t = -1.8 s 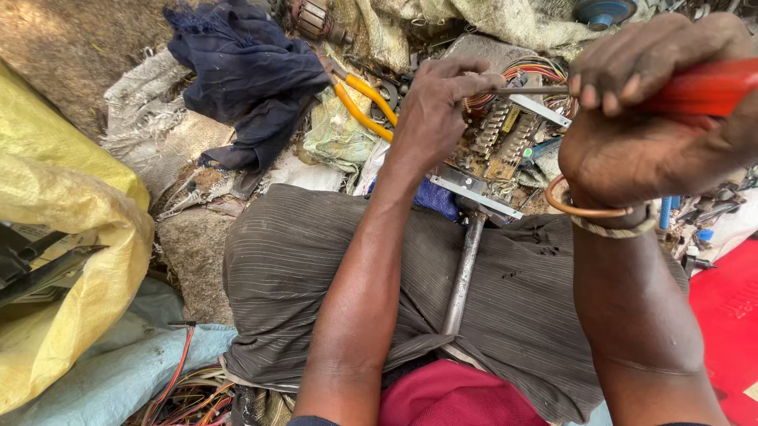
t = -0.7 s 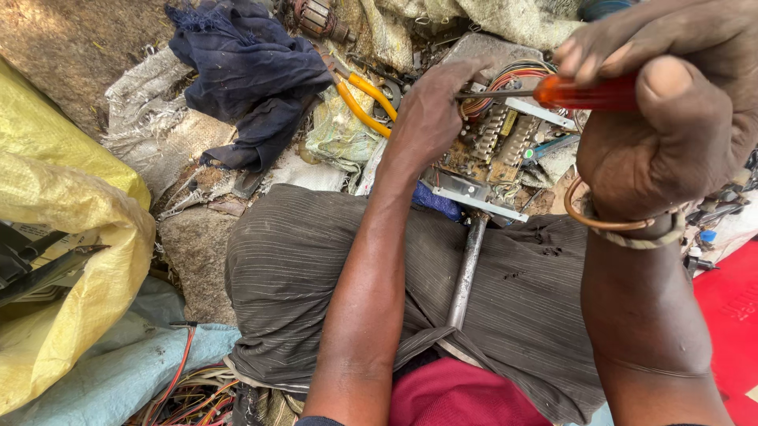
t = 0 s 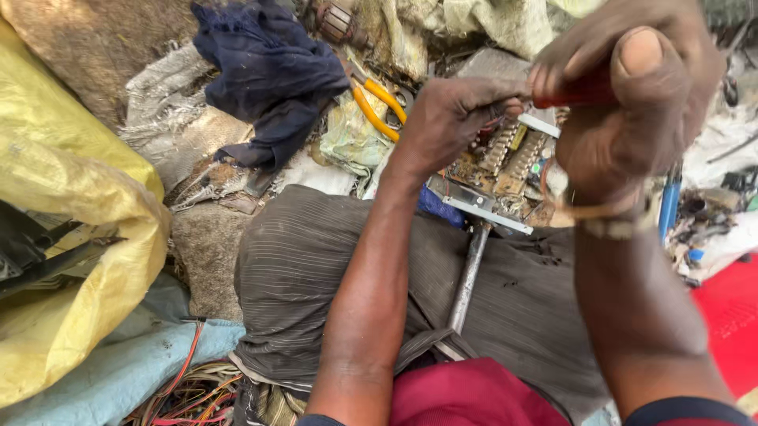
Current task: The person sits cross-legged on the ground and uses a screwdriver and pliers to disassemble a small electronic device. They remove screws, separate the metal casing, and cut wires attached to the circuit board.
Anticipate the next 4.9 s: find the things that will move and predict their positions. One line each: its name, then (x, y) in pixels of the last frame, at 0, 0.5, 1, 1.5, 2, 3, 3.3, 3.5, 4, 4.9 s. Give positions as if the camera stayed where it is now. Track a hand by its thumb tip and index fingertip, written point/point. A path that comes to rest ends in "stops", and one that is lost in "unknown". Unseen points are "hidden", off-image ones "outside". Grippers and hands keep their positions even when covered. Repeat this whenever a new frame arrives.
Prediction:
red-handled screwdriver: (568, 92) (595, 113) (610, 130) (570, 117) (583, 113) (611, 105) (610, 118) (613, 116) (613, 123) (619, 102)
left hand: (522, 112)/(531, 93) (530, 109)/(540, 103) (541, 127)/(547, 117) (493, 64)/(493, 50) (552, 116)/(560, 110) (550, 117)/(550, 107) (544, 118)/(543, 104) (538, 119)/(538, 99) (448, 81)/(463, 88) (455, 102)/(458, 104)
right hand: (695, 109)/(596, 111) (598, 114)/(604, 86) (634, 161)/(571, 120) (643, 143)/(613, 99) (617, 134)/(618, 89) (629, 123)/(642, 83) (597, 145)/(611, 110) (548, 119)/(590, 87) (532, 114)/(554, 95) (549, 106)/(569, 89)

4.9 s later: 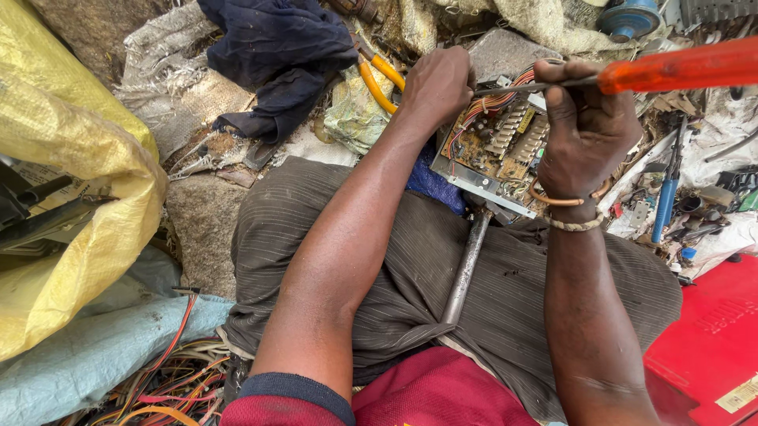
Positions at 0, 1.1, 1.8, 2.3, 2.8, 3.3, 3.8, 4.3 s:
red-handled screwdriver: (628, 77) (712, 225) (694, 221) (707, 171) (651, 133) (624, 135) (674, 143) hidden
circuit board with coloured wires: (500, 144) (500, 144) (500, 144) (500, 144) (493, 159) (494, 161) (496, 159) (491, 165)
grey metal power supply casing: (494, 163) (494, 163) (494, 163) (494, 163) (482, 173) (486, 175) (487, 174) (481, 178)
left hand: (457, 87)/(460, 89) (448, 89)/(442, 87) (116, 159)/(118, 162) (530, 145)/(542, 115) (548, 138)/(558, 125) (548, 137)/(565, 122) (557, 139)/(564, 122) (539, 139)/(554, 131)
right hand: (556, 82)/(577, 63) (657, 204)/(685, 205) (645, 197)/(670, 197) (643, 152)/(654, 148) (611, 137)/(622, 127) (598, 140)/(606, 130) (644, 149)/(644, 143) outside/(709, 149)

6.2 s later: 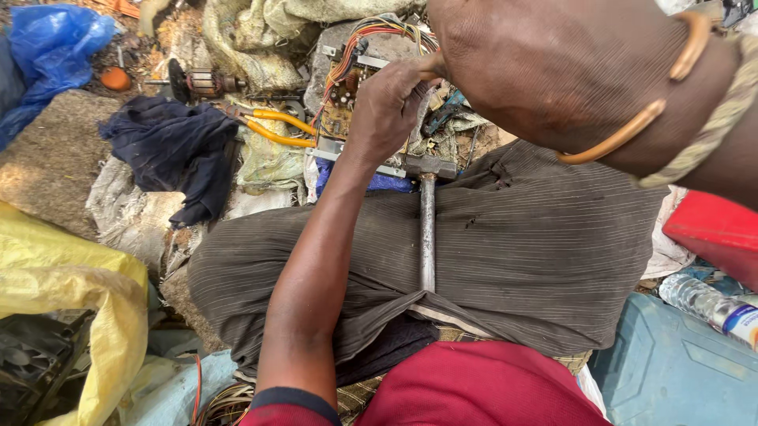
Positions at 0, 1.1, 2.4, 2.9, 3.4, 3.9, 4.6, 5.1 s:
red-handled screwdriver: (436, 65) (461, 85) (475, 66) (476, 81) (598, 73) (616, 58) (606, 60) (580, 65)
circuit board with coloured wires: (353, 112) (350, 103) (349, 109) (352, 106) (347, 103) (338, 95) (337, 92) (332, 96)
grey metal power supply casing: (361, 130) (361, 123) (366, 123) (368, 120) (360, 119) (346, 110) (346, 104) (340, 108)
left hand: (434, 86)/(443, 60) (438, 89)/(429, 69) (424, 116)/(407, 106) (421, 110)/(409, 102) (413, 93)/(404, 105) (399, 81)/(402, 93) (390, 64)/(390, 80) (386, 88)/(390, 91)
right hand: (441, 52)/(420, 25) (426, 86)/(436, 73) (434, 81)/(435, 63) (441, 84)/(446, 74) (539, 81)/(548, 76) (557, 67)/(564, 61) (550, 74)/(557, 66) (525, 87)/(531, 78)

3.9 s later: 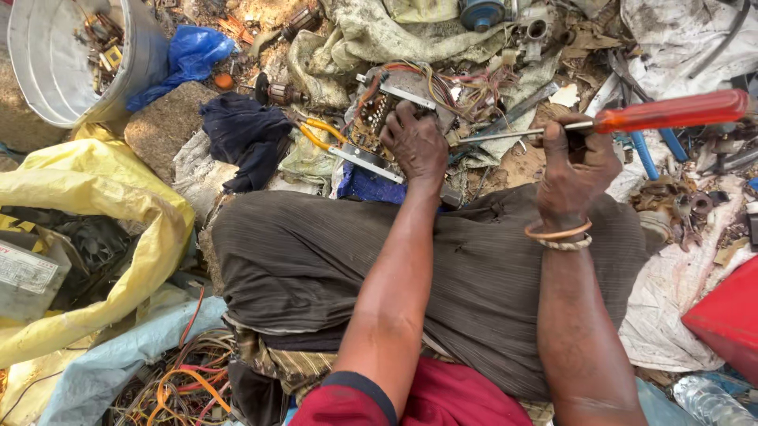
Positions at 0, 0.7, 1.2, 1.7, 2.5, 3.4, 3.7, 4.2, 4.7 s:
red-handled screwdriver: (604, 122) (592, 122) (563, 121) (565, 115) (483, 151) (484, 163) stops
circuit board with coloured wires: (377, 122) (376, 120) (372, 123) (377, 123) (389, 131) stops
left hand: (432, 122)/(433, 132) (426, 107)/(425, 119) (420, 126)/(423, 128) (424, 151)/(434, 141) (153, 216)/(150, 213) (340, 131)/(303, 99) (363, 140)/(330, 115) (460, 184)/(456, 174) (513, 221)/(524, 212)
right hand: (550, 122)/(558, 118) (540, 126)/(548, 120) (515, 132)/(524, 127) (524, 125)/(530, 120) (513, 172)/(516, 161) outside unknown

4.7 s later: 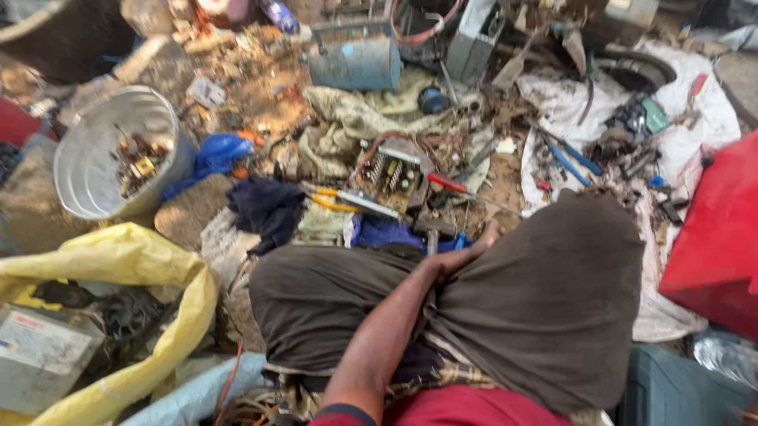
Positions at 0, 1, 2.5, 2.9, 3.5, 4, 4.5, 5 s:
circuit board with coloured wires: (388, 178) (388, 178) (388, 178) (392, 179) (342, 148) (318, 141) (342, 161) (353, 185)
grey metal power supply casing: (386, 183) (386, 183) (386, 183) (397, 192) (392, 184) (399, 166) (391, 156) (380, 163)
left hand: (497, 236)/(502, 236) (394, 194)/(358, 170) (411, 161)/(383, 135) (406, 159)/(391, 142) (333, 129)/(333, 130) (291, 128)/(298, 131) (262, 150)/(268, 153) (310, 151)/(312, 153)
right hand: (752, 349)/(757, 374) (508, 204)/(519, 191) (409, 218)/(419, 195) (396, 237)/(396, 215) (419, 219)/(411, 198) (421, 215)/(406, 208) (417, 196)/(385, 182) (434, 208)/(424, 175)

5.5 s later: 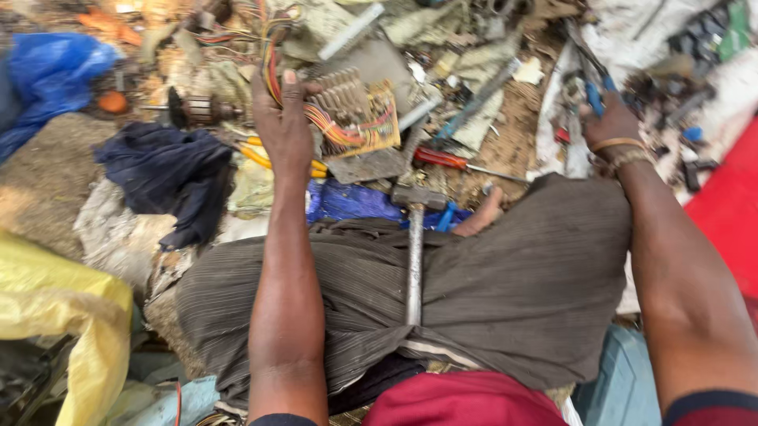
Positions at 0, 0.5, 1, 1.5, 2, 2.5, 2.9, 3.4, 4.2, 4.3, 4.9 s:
circuit board with coloured wires: (359, 118) (312, 133) (293, 150) (290, 158) (294, 150) (299, 150) (322, 144) (322, 143) (295, 160) (300, 163) (300, 166)
grey metal power supply casing: (379, 71) (345, 95) (341, 86) (332, 81) (336, 72) (340, 72) (367, 87) (351, 87) (328, 121) (330, 124) (336, 126)
blue-handled cutting pliers: (595, 80) (629, 121) (468, 184) (444, 175) (440, 162) (433, 160) (441, 171) (429, 177) (401, 195) (397, 197) (399, 201)
left hand: (290, 71)/(281, 54) (260, 72)/(263, 47) (247, 98)/(241, 54) (242, 97)/(245, 60) (242, 99)/(237, 54) (245, 97)/(248, 58) (259, 73)/(277, 92) (265, 77)/(281, 80) (245, 80)/(213, 79) (266, 89)/(223, 78) (283, 91)/(246, 77)
right hand: (578, 91)/(606, 80) (630, 135)/(659, 73) (473, 222)/(461, 156) (466, 198)/(448, 143) (467, 193)/(448, 135) (449, 185)/(459, 146) (468, 195)/(460, 154) (439, 203)/(446, 166) (423, 216)/(442, 204) (418, 218)/(440, 204) (418, 226)/(431, 186)

